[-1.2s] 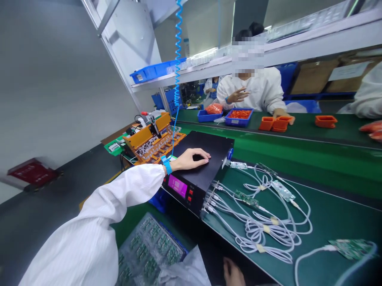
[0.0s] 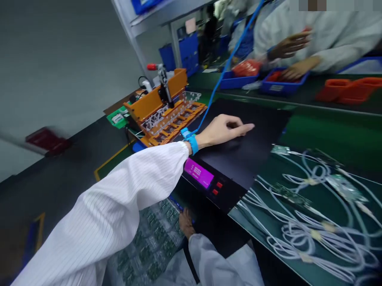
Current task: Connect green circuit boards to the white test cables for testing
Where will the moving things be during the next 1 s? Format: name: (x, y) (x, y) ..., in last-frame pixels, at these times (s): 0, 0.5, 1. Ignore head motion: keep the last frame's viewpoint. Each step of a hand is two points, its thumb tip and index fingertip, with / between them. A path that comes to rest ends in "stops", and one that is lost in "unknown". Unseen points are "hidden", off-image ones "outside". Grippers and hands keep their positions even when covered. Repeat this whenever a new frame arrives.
left hand: (260, 128)/(247, 136) (251, 142)/(244, 146) (229, 151)/(225, 154)

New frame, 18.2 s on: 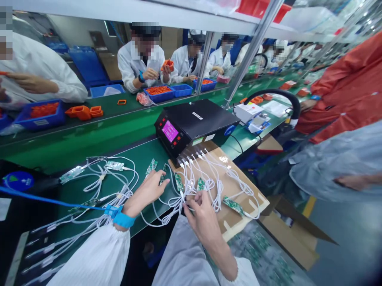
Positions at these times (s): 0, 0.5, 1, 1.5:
green circuit board: (162, 175) (165, 172) (172, 177) hidden
green circuit board: (179, 183) (212, 178) (193, 182) (184, 178)
white test cable: (182, 203) (220, 206) (198, 202) (188, 203)
left hand: (167, 179)/(166, 175) (168, 179)/(164, 164) (179, 186)/(174, 175) (189, 180)/(188, 175)
right hand: (187, 203)/(186, 205) (225, 202)/(225, 202) (204, 206)/(204, 205) (189, 178)/(184, 178)

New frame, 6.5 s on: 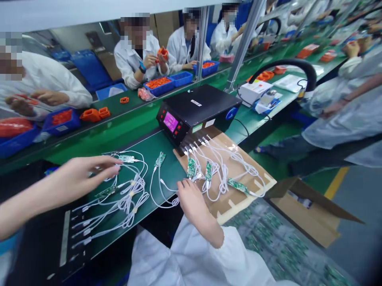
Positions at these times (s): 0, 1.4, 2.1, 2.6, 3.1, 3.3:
green circuit board: (160, 160) (168, 152) (157, 145) (164, 141) hidden hidden
green circuit board: (191, 168) (191, 168) (191, 168) (194, 166) (198, 165) (205, 158)
white test cable: (155, 199) (154, 203) (156, 193) (163, 201) stops
left hand: (124, 162)/(121, 158) (164, 149)/(173, 150) (151, 127)/(161, 138) (169, 133)/(170, 139) (201, 151)/(197, 153) (211, 146)/(211, 154)
right hand: (179, 193)/(175, 188) (165, 157)/(167, 165) (159, 164)/(157, 170) (177, 167)/(178, 157) (208, 156)/(207, 156) (211, 153)/(211, 154)

